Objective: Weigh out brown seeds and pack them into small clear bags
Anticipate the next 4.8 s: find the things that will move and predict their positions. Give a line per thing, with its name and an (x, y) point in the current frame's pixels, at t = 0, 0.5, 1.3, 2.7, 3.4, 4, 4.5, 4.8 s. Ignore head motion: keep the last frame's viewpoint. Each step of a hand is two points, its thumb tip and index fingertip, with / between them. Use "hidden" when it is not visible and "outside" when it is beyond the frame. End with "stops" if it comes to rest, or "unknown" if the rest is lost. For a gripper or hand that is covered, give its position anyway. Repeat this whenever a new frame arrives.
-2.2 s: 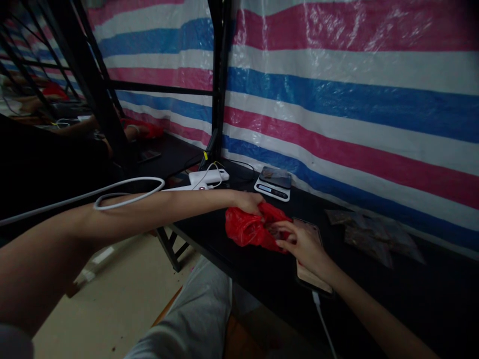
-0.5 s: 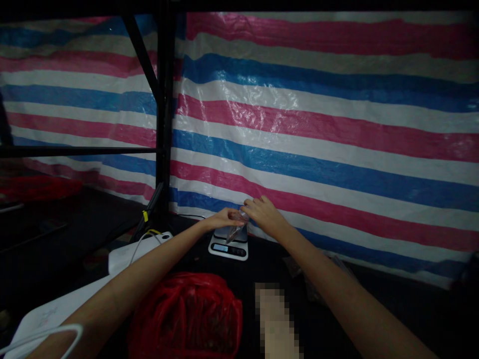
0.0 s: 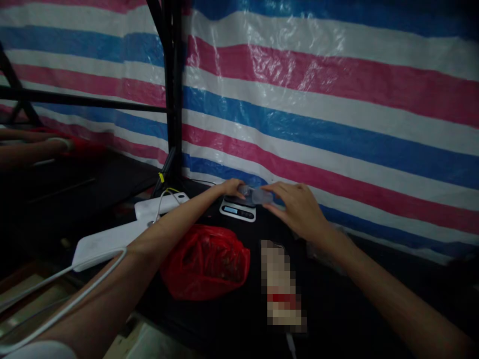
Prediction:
red plastic bag of seeds: (206, 262) (202, 262) (204, 274) (222, 265) (245, 262) (234, 273) (242, 259) (258, 261)
small clear plastic cup: (262, 197) (235, 266) (262, 274) (250, 284) stops
left hand: (245, 200)/(247, 187) (235, 247)/(241, 239) (230, 249)/(231, 242) (261, 249)/(262, 243) (265, 284)/(273, 238) (211, 288)/(206, 286) unknown
right hand: (267, 204)/(262, 190) (239, 272)/(233, 256) (269, 279)/(263, 266) (248, 283)/(254, 264) (257, 258)/(257, 253) (263, 259)/(255, 261) (267, 255)/(265, 262) unknown

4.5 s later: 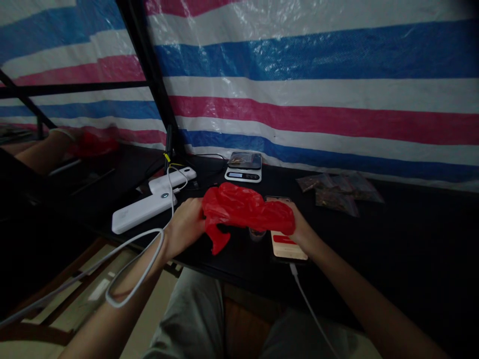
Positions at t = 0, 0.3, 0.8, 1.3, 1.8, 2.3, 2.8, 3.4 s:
red plastic bag of seeds: (243, 211) (260, 211) (269, 243) (270, 268) (264, 267) (258, 263) (253, 254) (241, 243)

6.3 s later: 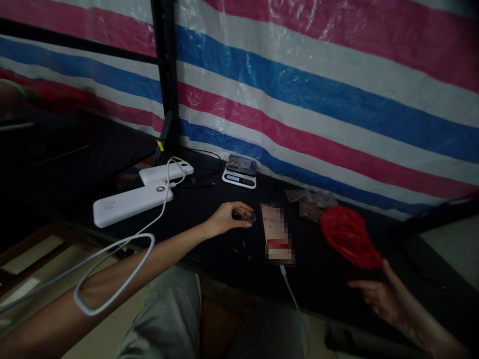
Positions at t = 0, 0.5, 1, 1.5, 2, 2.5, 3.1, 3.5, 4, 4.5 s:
small clear plastic cup: (245, 214) (238, 203) (236, 199) (237, 201) (242, 210) (231, 193) (230, 196) (239, 201) (251, 171) (266, 163)
left hand: (253, 227)/(254, 212) (247, 211)/(245, 197) (244, 206)/(242, 192) (243, 209)/(242, 194) (248, 221)/(249, 206) (240, 203)/(236, 186) (237, 202)/(234, 189) (247, 210)/(244, 194) (260, 177)/(259, 161) (253, 170)/(256, 160)
right hand: (368, 268)/(358, 283) (255, 256)/(251, 248) (238, 256)/(239, 232) (237, 241)/(233, 245) (250, 210)/(248, 208) (252, 193)/(247, 189) (250, 190)/(248, 192) (252, 197)/(248, 183) (258, 176)/(263, 159) (264, 167)/(268, 156)

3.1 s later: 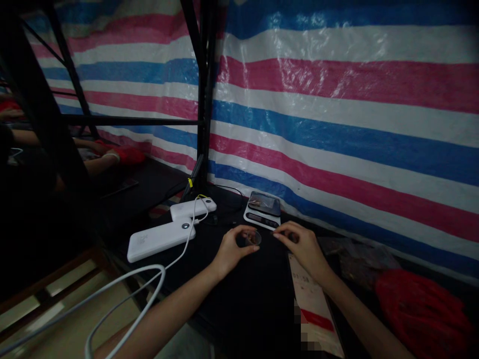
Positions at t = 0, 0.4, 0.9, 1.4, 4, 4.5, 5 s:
red plastic bag of seeds: (421, 315) (421, 315) (421, 315) (421, 315) (431, 332) (422, 319) outside
small clear plastic cup: (251, 238) (262, 247) (275, 212) (291, 201) (306, 234) stops
left hand: (260, 248)/(256, 230) (271, 259)/(267, 238) (285, 220)/(283, 201) (277, 208)/(280, 198) unknown
right hand: (274, 234)/(272, 236) (277, 244)/(272, 226) (282, 219)/(287, 199) (289, 206)/(292, 195) (449, 287)/(458, 280) (410, 295)/(440, 305) (462, 324)/(452, 315)

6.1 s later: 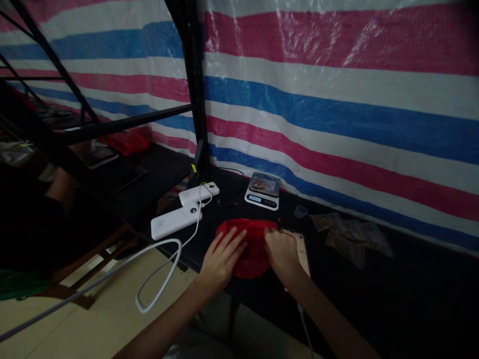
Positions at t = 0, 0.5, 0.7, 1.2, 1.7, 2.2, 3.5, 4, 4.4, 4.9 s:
red plastic bag of seeds: (249, 247) (244, 234) (245, 232) (244, 234) (244, 235) (238, 236) (248, 234) (246, 235) (249, 239) (249, 239)
left hand: (234, 254)/(247, 241) (232, 231)/(236, 231) (236, 229)/(241, 227) (240, 241)/(242, 227) (239, 239)/(243, 227) (235, 229)/(236, 228) (228, 231)/(236, 223) (241, 233)/(245, 224) (250, 219)/(248, 213) (235, 214)/(234, 211)
right hand: (273, 237)/(268, 237) (272, 230)/(267, 225) (281, 219)/(282, 216) (281, 191)/(280, 189) (284, 183)/(283, 179) (249, 237)/(246, 226) (267, 241)/(253, 220) (254, 239)/(245, 214) (288, 195)/(287, 188) (273, 187)/(273, 188)

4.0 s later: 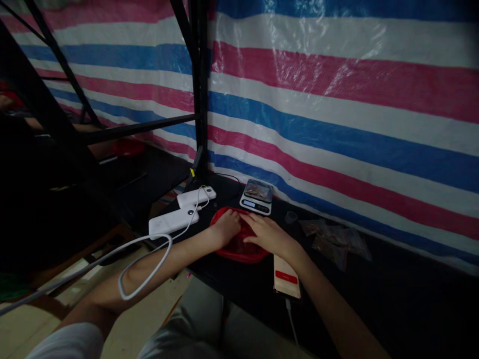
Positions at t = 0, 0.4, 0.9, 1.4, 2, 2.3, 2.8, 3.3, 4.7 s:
small clear zip bag: (258, 191) (258, 191) (260, 190) (254, 194) (244, 229) (241, 236) (243, 234) (242, 235) (249, 233)
left hand: (237, 236)/(240, 227) (245, 220)/(244, 215) (232, 215)/(231, 213) (242, 186)/(252, 198) (246, 224)/(251, 222) (245, 221)/(249, 223) (246, 220)/(247, 218) (245, 227)/(243, 226) (255, 223)/(258, 221)
right hand: (249, 240)/(241, 216) (280, 202)/(280, 195) (267, 194)/(267, 194) (262, 195)/(262, 197) (263, 223)/(260, 209) (257, 224)/(254, 222) (262, 218)/(260, 219) (259, 221)/(257, 221) (276, 224)/(272, 224)

